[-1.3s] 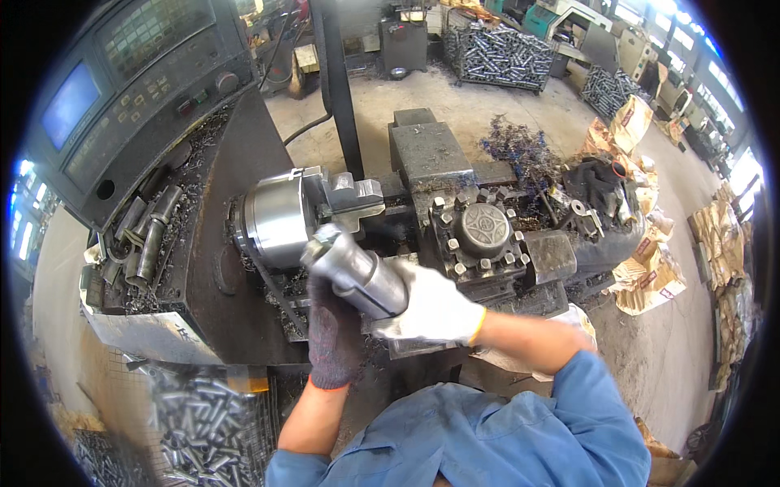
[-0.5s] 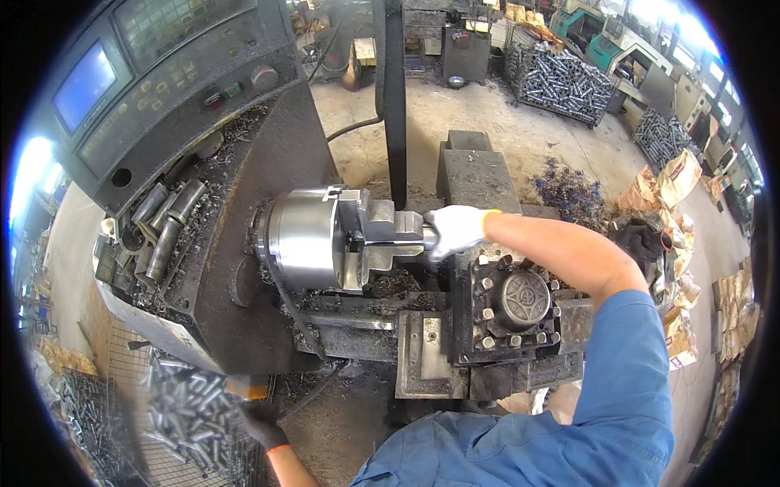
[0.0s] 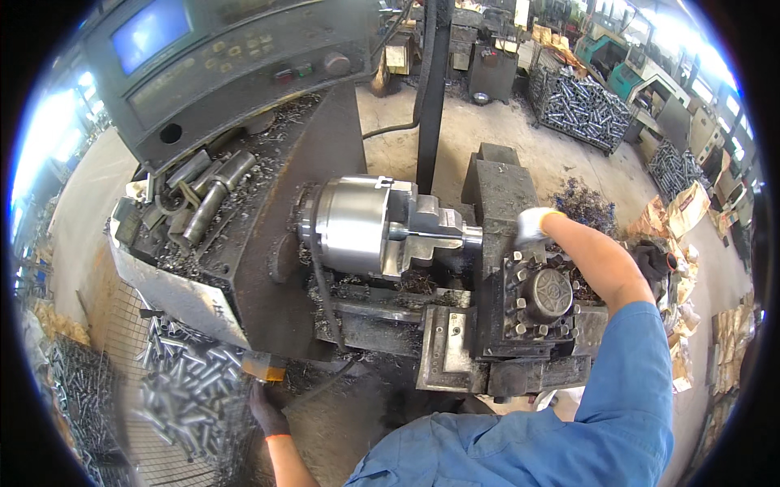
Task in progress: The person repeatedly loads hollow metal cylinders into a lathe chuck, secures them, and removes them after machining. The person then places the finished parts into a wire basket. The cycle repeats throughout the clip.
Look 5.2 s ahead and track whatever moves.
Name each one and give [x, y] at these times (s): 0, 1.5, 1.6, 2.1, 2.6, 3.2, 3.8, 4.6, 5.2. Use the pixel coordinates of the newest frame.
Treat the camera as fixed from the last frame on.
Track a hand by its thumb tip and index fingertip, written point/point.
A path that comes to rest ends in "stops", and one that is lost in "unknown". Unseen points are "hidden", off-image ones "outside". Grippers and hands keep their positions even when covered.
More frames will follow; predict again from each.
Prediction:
left hand: [253, 382]/[258, 378] outside outside outside outside outside [181, 477]/[168, 470] unknown
right hand: [523, 230]/[526, 226] outside/[337, 486] outside outside [206, 393]/[208, 376] [191, 348]/[197, 343] [200, 453]/[206, 451] unknown

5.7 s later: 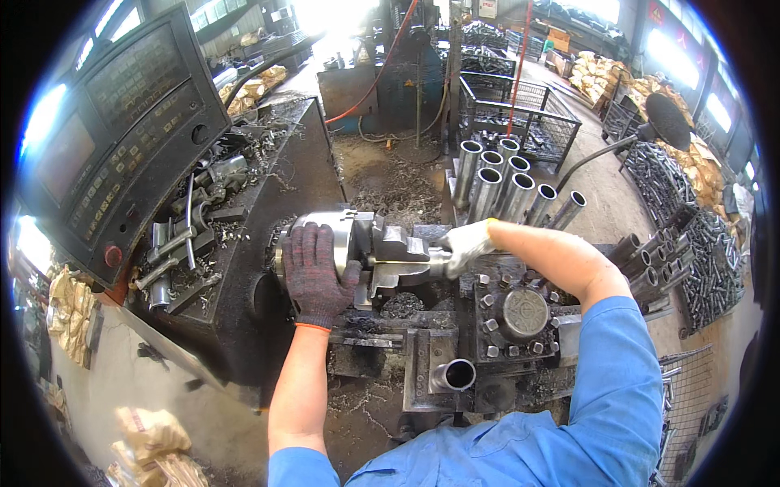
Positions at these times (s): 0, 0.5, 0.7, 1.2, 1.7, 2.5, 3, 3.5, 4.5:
flared hollow steel cylinder: [420, 262] [494, 242] [558, 195] [405, 410] [486, 414] [514, 394] stops
flared hollow steel cylinder: [452, 376] [452, 376] [452, 376] [452, 376] [452, 376] [365, 372] [416, 374] [451, 255] [415, 261]
curved steel half sleeve: hidden [498, 250] [550, 208] [413, 414] [387, 426] [359, 376] [405, 378] [445, 262] hidden
curved steel half sleeve: hidden [497, 237] [561, 201] [424, 402] [420, 387] [419, 375] [427, 369] [443, 248] hidden
left hand: [355, 262]/[323, 229] [349, 264]/[318, 231] [348, 255]/[320, 223] [407, 403]/[397, 381] [374, 394]/[398, 389] [319, 343]/[351, 336] [354, 351]/[395, 334] [351, 373]/[354, 365] [246, 405]/[249, 405]
right hand: [454, 275]/[444, 264] [510, 267]/[508, 233] [546, 233]/[565, 190] [430, 438]/[444, 395] [466, 429]/[468, 402] [420, 394]/[430, 385] [408, 414]/[415, 383] [471, 267]/[464, 244] [483, 261]/[478, 225]

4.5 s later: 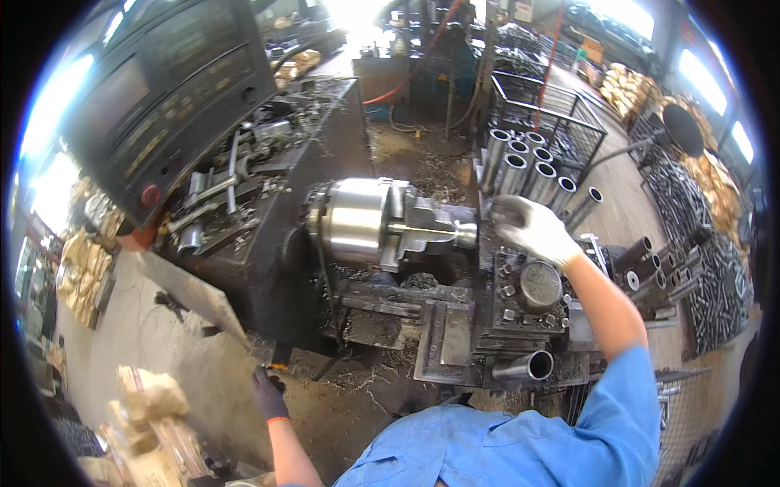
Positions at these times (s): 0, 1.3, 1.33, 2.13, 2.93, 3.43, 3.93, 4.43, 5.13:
flared hollow steel cylinder: [523, 368] [438, 434] [418, 452] hidden hidden hidden hidden hidden hidden
left hand: [256, 365]/[258, 366] outside/[374, 485] outside outside unknown
right hand: [505, 237]/[502, 205] [440, 421]/[439, 405] [420, 440]/[416, 422] unknown

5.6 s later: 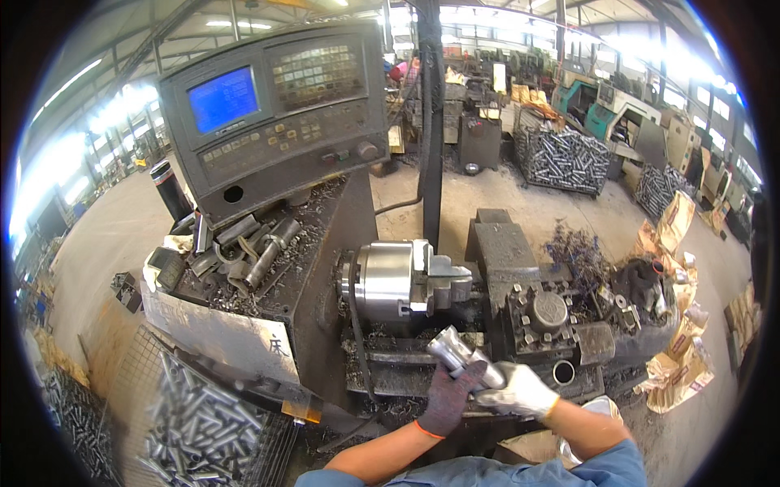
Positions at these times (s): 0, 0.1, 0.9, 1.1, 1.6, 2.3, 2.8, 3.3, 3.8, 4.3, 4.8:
flared hollow steel cylinder: [467, 359] [464, 383] hidden hidden hidden hidden hidden hidden hidden hidden hidden
flared hollow steel cylinder: [556, 371] [556, 371] [556, 371] [529, 400] [434, 382] [468, 284] [450, 282] [464, 284] [464, 284] [464, 284] hidden
curved steel half sleeve: [469, 369] [463, 391] [446, 413] [455, 428] [423, 393] [475, 292] hidden hidden hidden hidden hidden
curved steel half sleeve: [481, 363] [474, 386] [488, 385] [488, 385] [457, 372] [474, 281] hidden hidden hidden hidden hidden
left hand: [480, 366]/[469, 355] [467, 377]/[465, 372] [424, 379]/[461, 389] [445, 395]/[465, 405] [410, 363]/[427, 358] [363, 406]/[374, 402] [276, 427]/[292, 435] [284, 422]/[260, 411] [333, 191]/[314, 154] outside unknown
right hand: [478, 400]/[487, 381] [472, 415]/[472, 410] [574, 414]/[584, 396] [506, 415]/[510, 388] [459, 389]/[468, 364] [491, 303]/[482, 279] [479, 299]/[469, 280] [521, 341]/[516, 315] [510, 418]/[504, 402] [450, 461]/[433, 453] outside

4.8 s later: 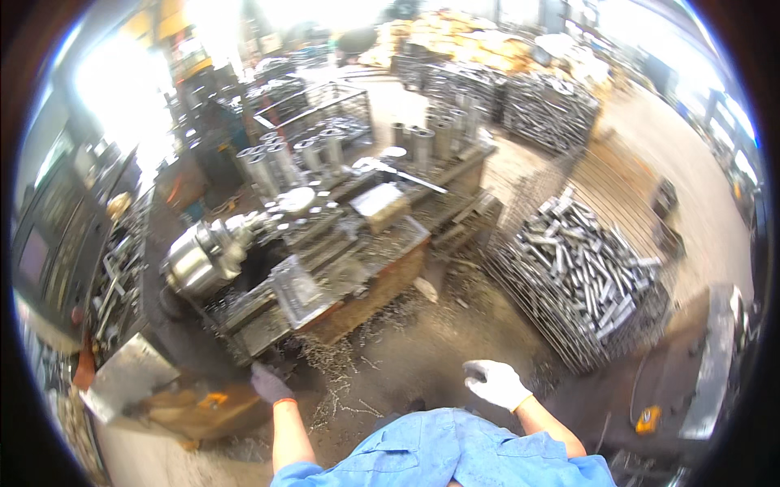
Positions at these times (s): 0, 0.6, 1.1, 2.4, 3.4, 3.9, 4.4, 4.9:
flared hollow steel cylinder: [282, 162] [282, 162] [282, 162] [282, 162] [282, 162] [282, 162] [283, 164] [193, 238]
left hand: [257, 363]/[265, 362] [207, 423]/[216, 415] [285, 359]/[287, 360] [206, 253]/[187, 239] [205, 251]/[187, 239] [206, 252]/[188, 242] [212, 244]/[190, 232] [214, 225]/[199, 225]
right hand: [468, 382]/[467, 368] [398, 285]/[391, 274] [279, 217]/[265, 210] [256, 228]/[259, 225] [267, 241]/[266, 236] [277, 235]/[278, 240] [282, 159]/[286, 152] [247, 211]/[224, 192]

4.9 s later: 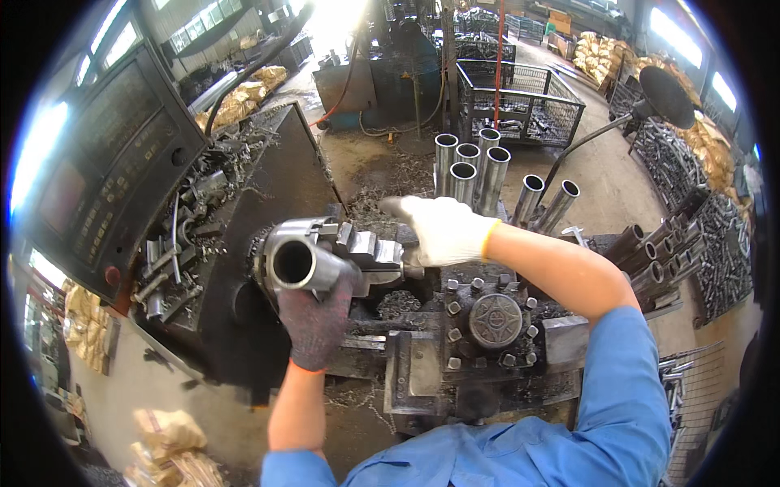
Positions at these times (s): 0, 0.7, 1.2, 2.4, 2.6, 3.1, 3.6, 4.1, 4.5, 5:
flared hollow steel cylinder: [403, 269] [416, 262] [420, 372] [484, 408] stops
flared hollow steel cylinder: [311, 267] [418, 358] hidden [375, 349] [328, 377] [369, 384] [433, 235] [421, 256] [402, 260] [393, 259]
curved steel half sleeve: hidden [421, 269] [417, 398] [371, 358] [318, 383] [360, 389] [439, 247] [423, 265] hidden hidden
curved steel half sleeve: hidden [420, 256] [433, 387] [407, 392] [408, 373] [376, 383] [437, 226] [423, 250] hidden hidden
left hand: [352, 271]/[329, 247] [440, 368]/[426, 343] [386, 419]/[379, 363] [359, 346]/[343, 319] [288, 343]/[322, 342] [323, 360]/[357, 350] [328, 254]/[323, 223] [333, 338]/[321, 315] [260, 407]/[271, 405] [249, 402]/[263, 410]
right hand: [411, 261]/[390, 201] [438, 284]/[445, 264] [422, 434]/[434, 393] [407, 433]/[416, 411] [411, 392]/[416, 382] [359, 416]/[384, 385] [471, 260]/[449, 208] [443, 278]/[445, 254] [430, 287]/[440, 268] [423, 262]/[413, 216]

